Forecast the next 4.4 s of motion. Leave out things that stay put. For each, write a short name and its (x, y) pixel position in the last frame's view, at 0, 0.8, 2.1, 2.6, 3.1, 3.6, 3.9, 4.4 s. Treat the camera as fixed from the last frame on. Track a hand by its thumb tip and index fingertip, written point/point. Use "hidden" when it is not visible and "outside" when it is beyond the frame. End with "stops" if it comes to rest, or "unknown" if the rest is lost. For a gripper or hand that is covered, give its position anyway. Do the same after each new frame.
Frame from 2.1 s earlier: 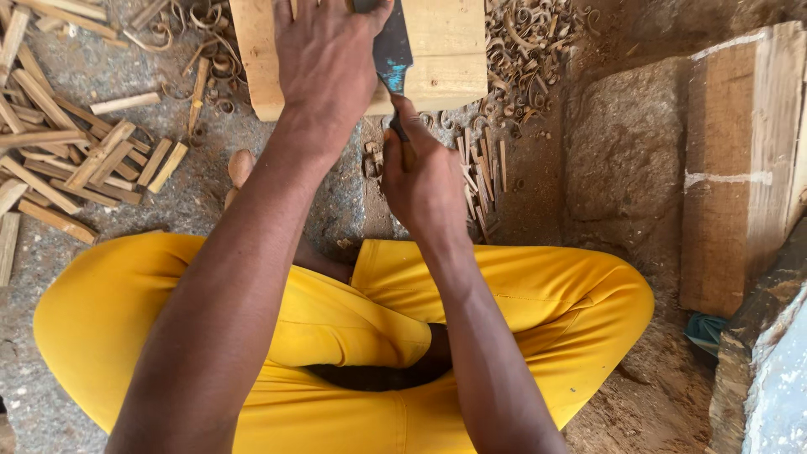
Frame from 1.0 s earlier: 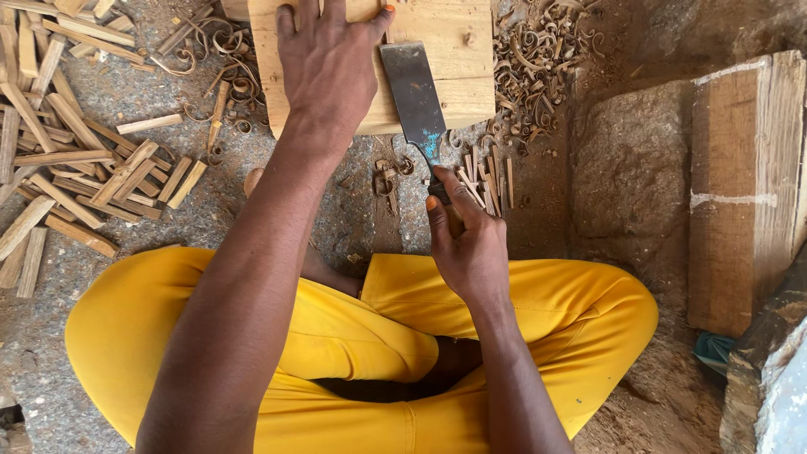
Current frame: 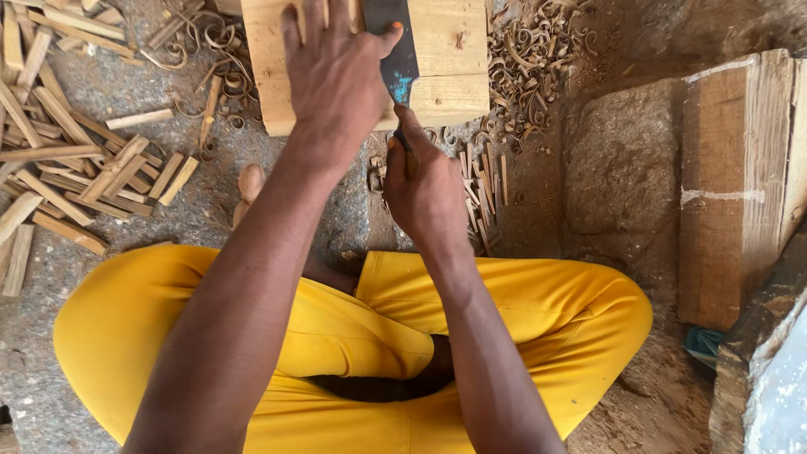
wide chisel with blue paint mark: (401, 86) (422, 130) (443, 145) (445, 147) (437, 156) (426, 143) (425, 142) (415, 138)
left hand: (357, 77)/(389, 31) (334, 39)/(358, 2) (379, 40)/(382, 19) (377, 43)/(378, 24) (359, 46)/(383, 28) (365, 52)/(389, 14) (364, 51)/(389, 13) (377, 65)/(392, 34)
right hand: (399, 141)/(404, 108) (423, 184)/(425, 150) (438, 202)/(450, 168) (437, 210)/(451, 174) (435, 217)/(447, 184) (428, 204)/(438, 170) (426, 204)/(437, 169) (417, 197)/(423, 163)

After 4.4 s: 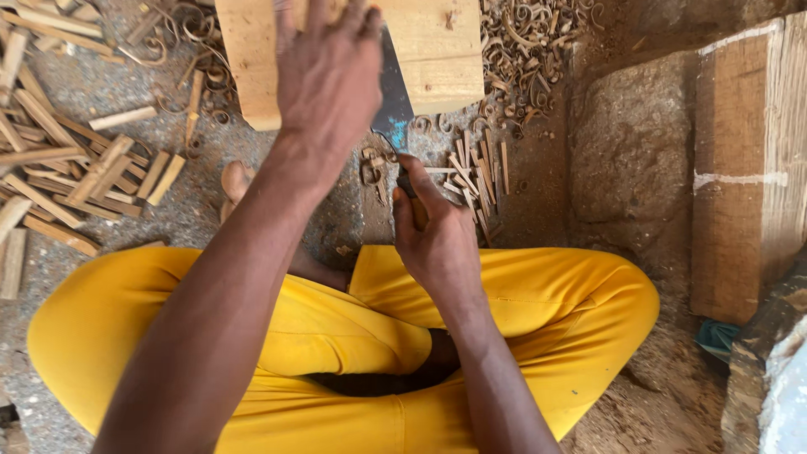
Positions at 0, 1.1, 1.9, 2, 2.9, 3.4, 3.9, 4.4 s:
wide chisel with blue paint mark: (396, 129) (424, 142) (409, 137) (407, 134) (386, 96) (404, 88) (423, 144) (427, 137)
left hand: (357, 53)/(371, 19) (340, 26)/(355, 4) (351, 33)/(350, 25) (352, 32)/(352, 24) (346, 66)/(371, 32) (337, 45)/outside (350, 34)/(360, 9) (353, 35)/(356, 16)
right hand: (401, 192)/(406, 155) (424, 200)/(438, 167) (409, 202)/(421, 167) (407, 202)/(419, 166) (386, 161)/(388, 124) (406, 153)/(410, 119) (420, 206)/(434, 172) (420, 202)/(434, 167)

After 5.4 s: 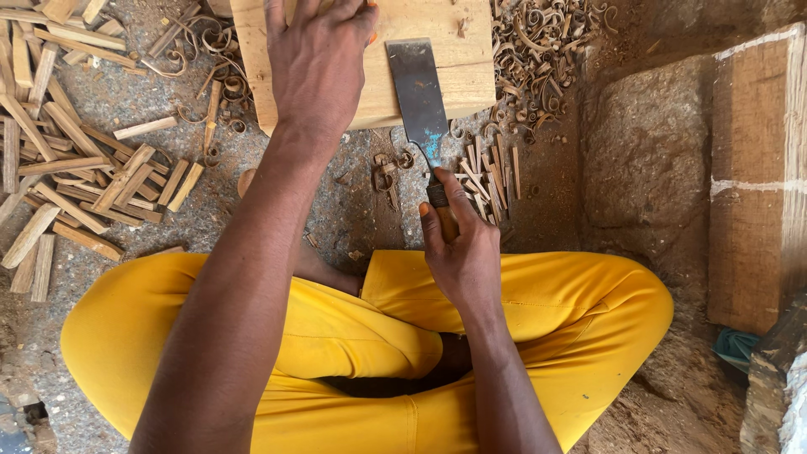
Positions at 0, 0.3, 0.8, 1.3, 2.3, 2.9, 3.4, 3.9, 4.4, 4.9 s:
wide chisel with blue paint mark: (431, 140) (420, 139) (413, 135) (415, 131) (386, 102) (433, 106) (441, 138) (435, 137) (416, 139) (413, 132)
thin wooden stick: hidden hidden hidden hidden hidden (377, 18) outside stops
left hand: (355, 34)/(368, 10) (347, 37)/(372, 4) (355, 44)/outside (357, 42)/(370, 1) (390, 77)/(389, 48) (361, 33)/(369, 4) (360, 43)/(375, 17) (367, 36)/(372, 15) (349, 40)/(374, 22) (356, 37)/(375, 18)
right hand: (425, 207)/(440, 170) (420, 206)/(431, 169) (414, 202)/(426, 164) (419, 196)/(428, 161) (393, 166)/(404, 128) (427, 167)/(437, 136) (435, 200)/(452, 166) (431, 210)/(444, 170) (417, 206)/(428, 169) (415, 200)/(423, 162)

